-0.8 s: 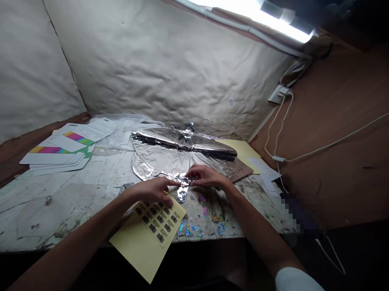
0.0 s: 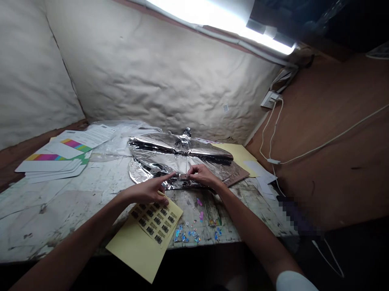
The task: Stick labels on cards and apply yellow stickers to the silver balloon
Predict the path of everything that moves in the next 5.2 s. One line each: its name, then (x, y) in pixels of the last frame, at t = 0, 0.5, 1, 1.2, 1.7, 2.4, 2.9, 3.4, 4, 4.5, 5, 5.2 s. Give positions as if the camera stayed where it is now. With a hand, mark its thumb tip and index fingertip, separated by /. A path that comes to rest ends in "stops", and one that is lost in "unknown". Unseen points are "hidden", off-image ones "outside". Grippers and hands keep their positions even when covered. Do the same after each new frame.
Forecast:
yellow barcode sticker sheet: (148, 236) (148, 230) (153, 232) (153, 231) (156, 228) (157, 226) (166, 202) (169, 207) (167, 214) (165, 214) (163, 216) (164, 220)
silver foil balloon: (181, 162) (180, 160) (180, 160) (180, 160) (181, 160) (177, 143) (182, 146) stops
left hand: (169, 201)/(174, 173) (169, 201)/(174, 171) (172, 201)/(177, 173) (172, 201)/(176, 173) (174, 199)/(181, 174) (172, 204)/(180, 187) (171, 174)/(172, 169) (173, 176)/(172, 175) (174, 185)/(173, 186) (175, 184)/(174, 186) (175, 184)/(174, 186) (177, 185)/(173, 191)
right hand: (186, 176)/(189, 177) (187, 171)/(189, 171) (188, 173)/(181, 172) (186, 171)/(187, 171) (187, 172)/(187, 174) (185, 130)/(187, 131) (178, 157)/(174, 158) (184, 174)/(185, 179) (179, 183)/(177, 176) (180, 184)/(177, 181) (182, 184)/(179, 183) (181, 186)/(179, 187)

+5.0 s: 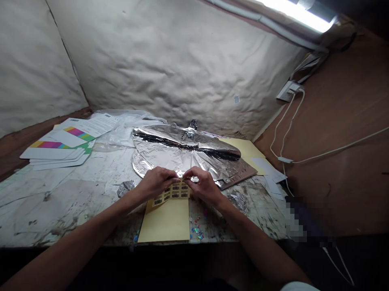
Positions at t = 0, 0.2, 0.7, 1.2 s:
yellow barcode sticker sheet: (167, 211) (167, 216) (149, 236) (149, 237)
left hand: (179, 179)/(178, 181) (181, 180)/(177, 186) (176, 197)/(184, 190) (174, 197)/(184, 190)
right hand: (186, 180)/(184, 178) (185, 182)/(183, 183) (184, 174)/(184, 167) (183, 175)/(184, 169)

